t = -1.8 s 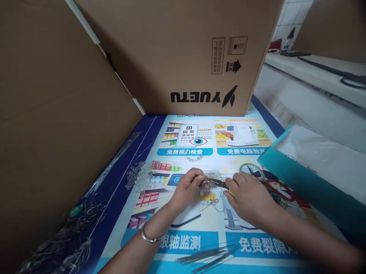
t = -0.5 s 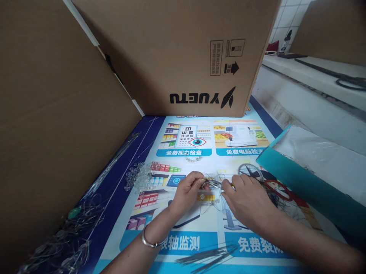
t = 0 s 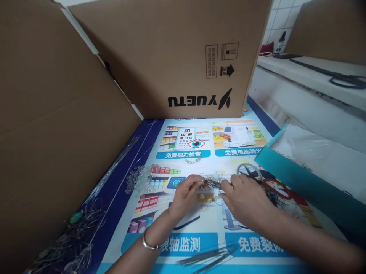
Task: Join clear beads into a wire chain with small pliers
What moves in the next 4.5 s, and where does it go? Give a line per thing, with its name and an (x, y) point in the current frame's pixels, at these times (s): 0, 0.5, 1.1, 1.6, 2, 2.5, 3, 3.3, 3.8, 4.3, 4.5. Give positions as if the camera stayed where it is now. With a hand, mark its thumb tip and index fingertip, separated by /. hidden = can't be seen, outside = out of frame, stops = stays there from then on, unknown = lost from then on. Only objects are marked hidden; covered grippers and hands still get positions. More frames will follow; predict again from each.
right hand: (224, 193)/(227, 189) (223, 192)/(227, 189) (228, 196)/(230, 190) (226, 194)/(229, 190) (225, 195)/(228, 191) (226, 196)/(228, 192) (228, 192)/(229, 186) (221, 191)/(219, 179) (224, 188)/(219, 181) (222, 192)/(218, 181) (225, 193)/(223, 179)

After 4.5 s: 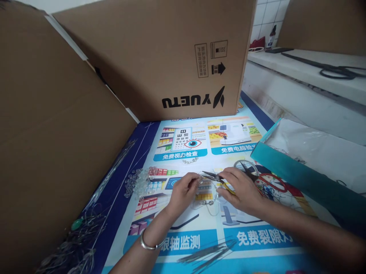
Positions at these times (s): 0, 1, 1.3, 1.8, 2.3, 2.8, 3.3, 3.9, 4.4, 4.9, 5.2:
small yellow-handled pliers: (219, 179) (221, 185) (221, 186) (220, 186) stops
wire chain with clear beads: (203, 192) (207, 196) (207, 196) (206, 197) (207, 197) stops
left hand: (198, 180)/(201, 179) (201, 183)/(205, 183) (202, 183)/(205, 184) (204, 185)/(205, 185) (204, 187)/(205, 187) (203, 187)/(206, 187) (204, 188)/(207, 187) (203, 187)/(206, 186) (203, 188)/(207, 188) (203, 189)/(208, 191) (203, 189)/(208, 191)
right hand: (221, 190)/(219, 176) (224, 192)/(225, 186) (224, 193)/(226, 188) (224, 193)/(226, 188) (225, 192)/(225, 188) (226, 192)/(225, 188) (227, 191)/(226, 189) (224, 194)/(225, 189) (223, 195)/(225, 190) stops

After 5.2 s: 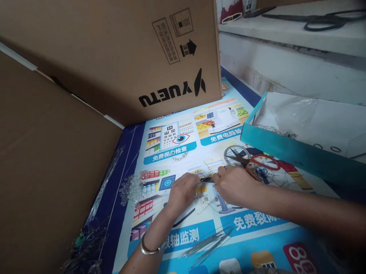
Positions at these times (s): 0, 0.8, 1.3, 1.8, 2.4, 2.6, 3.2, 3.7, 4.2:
right hand: (216, 185)/(219, 181) (220, 188)/(223, 182) (221, 186)/(220, 177) (225, 185)/(224, 183) (229, 187)/(224, 186) stops

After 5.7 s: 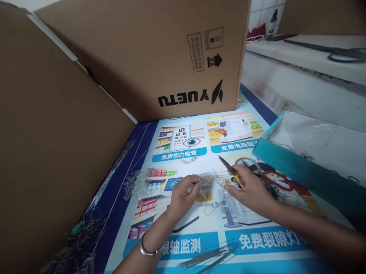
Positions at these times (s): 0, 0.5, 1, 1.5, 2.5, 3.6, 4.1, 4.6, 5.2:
small yellow-handled pliers: (234, 173) (232, 180) (231, 180) (229, 180) (221, 174) (215, 174) (224, 178) (225, 188) (221, 189)
wire chain with clear beads: (208, 193) (208, 192) (209, 192) (209, 193) (213, 200) (216, 200) (211, 204) (209, 202) (211, 211)
left hand: (199, 184)/(201, 182) (199, 186)/(199, 184) (200, 187)/(200, 187) (200, 189)/(202, 188) (208, 194)/(213, 193) (213, 199)/(220, 196) (210, 195)/(214, 194) (206, 191)/(208, 189) (211, 196)/(213, 196)
right hand: (228, 185)/(231, 171) (229, 191)/(227, 176) (231, 189)/(226, 177) (229, 189)/(225, 178) (220, 183)/(216, 178) (218, 185)/(211, 180) (225, 188)/(220, 180) (226, 203)/(223, 185) (226, 199)/(220, 186)

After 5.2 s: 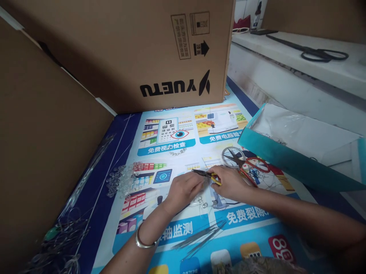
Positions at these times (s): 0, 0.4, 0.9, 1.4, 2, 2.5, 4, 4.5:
small yellow-handled pliers: (210, 176) (209, 175) (208, 166) (204, 167) (200, 164) (201, 165) (212, 174) (214, 174)
wire chain with clear beads: (201, 196) (202, 197) (202, 195) (202, 196) (201, 195) (201, 193) (197, 183) (199, 183)
left hand: (201, 183)/(203, 183) (202, 185)/(204, 185) (201, 183)/(202, 186) (201, 184)/(202, 186) (198, 182)/(202, 180) (197, 181)/(200, 180) (184, 173)/(188, 170) (188, 175)/(190, 172)
right hand: (214, 184)/(209, 173) (217, 182)/(209, 173) (213, 176)/(209, 166) (210, 175)/(206, 167) (205, 171)/(200, 166) (205, 172)/(201, 168) (216, 179)/(213, 171) (216, 180)/(212, 171)

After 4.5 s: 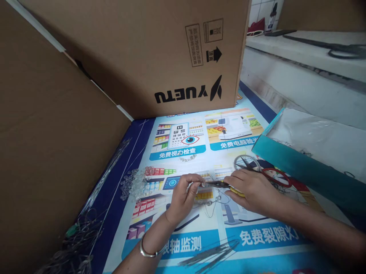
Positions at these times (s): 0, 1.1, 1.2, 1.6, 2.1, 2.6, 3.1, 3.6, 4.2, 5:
small yellow-handled pliers: (225, 185) (225, 186) (225, 185) (223, 186) (223, 185) (224, 188) (224, 190) (225, 191) (228, 193) (227, 189)
wire chain with clear beads: (209, 194) (209, 195) (209, 195) (209, 196) (209, 196) (211, 198) (211, 199) (211, 200) (211, 203) (212, 196)
left hand: (197, 184)/(200, 181) (202, 185)/(201, 181) (202, 185)/(202, 182) (198, 183)/(200, 184) (199, 188)/(202, 187) (199, 191)/(203, 192) (200, 192)/(204, 193) (199, 192)/(204, 194) (201, 195)/(207, 197) (200, 191)/(202, 190)
right hand: (228, 192)/(224, 182) (228, 192)/(227, 184) (229, 192)/(227, 184) (228, 193)/(227, 183) (228, 192)/(225, 181) (233, 192)/(228, 184) (234, 194)/(229, 188) (231, 197)/(228, 189) (233, 199)/(231, 193) (238, 195)/(233, 188)

